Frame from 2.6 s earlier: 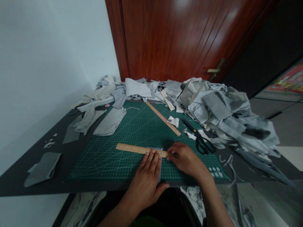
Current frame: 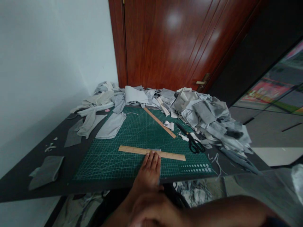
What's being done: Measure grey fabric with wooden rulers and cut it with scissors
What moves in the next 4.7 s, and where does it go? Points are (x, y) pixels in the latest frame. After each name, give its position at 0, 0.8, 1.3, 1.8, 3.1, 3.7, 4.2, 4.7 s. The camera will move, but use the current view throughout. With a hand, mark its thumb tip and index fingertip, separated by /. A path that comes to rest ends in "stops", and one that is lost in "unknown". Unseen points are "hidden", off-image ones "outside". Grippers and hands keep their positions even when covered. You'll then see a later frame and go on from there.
wooden ruler: (151, 153) (149, 152) (149, 152) (151, 152) (150, 152) (152, 152) (159, 132) (159, 133)
grey fabric rectangle: (160, 169) (160, 172) (160, 171) (160, 172) (160, 172) (160, 173) (140, 151) (134, 151)
black scissors: (190, 138) (190, 138) (190, 138) (190, 138) (190, 138) (190, 138) (190, 138) (194, 144)
pink tailor's chalk: hidden (148, 150) hidden hidden hidden (166, 144) (168, 135) (168, 135)
left hand: (162, 180)/(162, 157) (166, 190)/(162, 157) (166, 192)/(160, 157) (168, 192)/(162, 157) (167, 192)/(161, 157) (171, 188)/(163, 162) (137, 161)/(147, 162) (149, 163)/(152, 152)

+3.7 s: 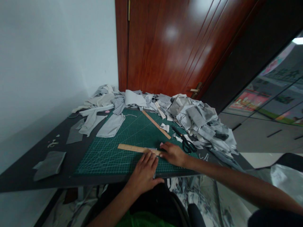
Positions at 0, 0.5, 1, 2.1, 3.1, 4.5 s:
wooden ruler: (149, 151) (155, 133) stops
grey fabric rectangle: (155, 170) (138, 150) (132, 149) (133, 152) (137, 156) (137, 157)
black scissors: (184, 139) (184, 139) (187, 144) (188, 154) (196, 165) (167, 199)
pink tailor's chalk: (161, 144) (164, 136) stops
left hand: (165, 183)/(159, 161) (135, 159)/(144, 159) (146, 161)/(149, 151) (147, 163)/(150, 162) (149, 162)/(151, 158) (151, 163)/(153, 156)
right hand: (161, 153)/(160, 149) (171, 140)/(171, 135) (188, 157)/(191, 157) (186, 171)/(188, 169) (204, 170)/(194, 171) (169, 215)/(164, 205)

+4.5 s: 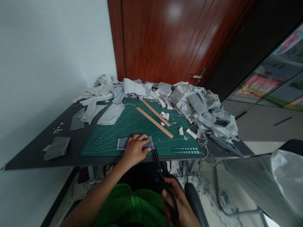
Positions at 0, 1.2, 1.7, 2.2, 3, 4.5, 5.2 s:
black scissors: (162, 177) (158, 176) (159, 176) (158, 176) (158, 175) (156, 166) (156, 167)
right hand: (163, 189)/(160, 182) (158, 188)/(157, 181) (158, 189)/(158, 180) (158, 190)/(158, 181) (160, 186)/(160, 180) (157, 174)/(157, 170) (156, 177)/(158, 171)

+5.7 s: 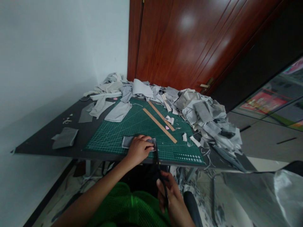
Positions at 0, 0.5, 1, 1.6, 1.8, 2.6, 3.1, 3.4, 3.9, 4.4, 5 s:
grey fabric rectangle: (139, 143) (139, 142) (139, 143) (139, 143) (139, 143) (139, 143) (139, 143) (139, 143) (139, 143) (139, 143) (146, 140)
black scissors: (160, 170) (159, 171) (160, 171) (160, 169) (159, 167) (159, 165) (159, 165) (160, 165) (159, 165) (159, 164) (182, 171)
left hand: (152, 148)/(154, 147) (153, 148)/(155, 147) (152, 148)/(154, 146) (152, 148)/(155, 143) (152, 147)/(155, 141) (151, 147)/(155, 142) (151, 147)/(155, 142) (151, 147)/(155, 142) (152, 146)/(155, 142) (152, 146)/(155, 141) (155, 153)/(159, 150)
right hand: (160, 180)/(159, 174) (159, 180)/(159, 174) (158, 180)/(158, 174) (162, 177)/(160, 173) (161, 174)/(160, 171) (159, 172)/(160, 167) (159, 173)/(160, 168) (159, 173)/(160, 168) (159, 173)/(160, 168) (160, 173)/(161, 168) (182, 183)/(183, 175)

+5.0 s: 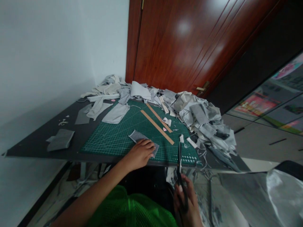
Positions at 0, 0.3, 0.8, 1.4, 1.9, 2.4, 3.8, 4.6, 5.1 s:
grey fabric rectangle: (144, 142) (145, 143) (144, 142) (138, 138) (140, 141) (144, 146) (142, 145) stops
black scissors: (179, 172) (167, 177) (164, 175) (162, 176) (156, 172) (161, 165) (161, 190) (160, 187) (159, 186)
left hand: (153, 154)/(157, 151) (149, 146)/(152, 145) (149, 151)/(150, 152) (142, 139)/(138, 140) (136, 146)/(136, 141) (142, 152)/(137, 147) (146, 157)/(149, 157) (146, 158)/(151, 154) (146, 159)/(152, 155)
right hand: (179, 184)/(180, 176) (173, 192)/(168, 180) (172, 190)/(166, 178) (172, 194)/(165, 180) (163, 188)/(157, 176) (164, 175)/(162, 167) (171, 213)/(164, 200) (166, 208)/(162, 195) (165, 208)/(162, 194)

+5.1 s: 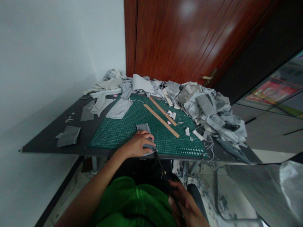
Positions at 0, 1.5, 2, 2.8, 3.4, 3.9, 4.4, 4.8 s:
black scissors: (165, 177) (165, 178) (164, 172) (162, 172) (163, 172) (160, 166) stops
left hand: (151, 152)/(156, 148) (151, 152)/(156, 143) (151, 152)/(155, 144) (150, 152)/(155, 139) (151, 152)/(153, 141) (151, 152)/(154, 135) (150, 153)/(154, 133) (150, 152)/(154, 132)
right hand: (171, 198)/(168, 184) (171, 196)/(167, 185) (167, 185)/(166, 177) (166, 188)/(165, 177) (169, 185)/(167, 178) (163, 177)/(163, 170) (162, 178)/(162, 170) (162, 180)/(162, 170)

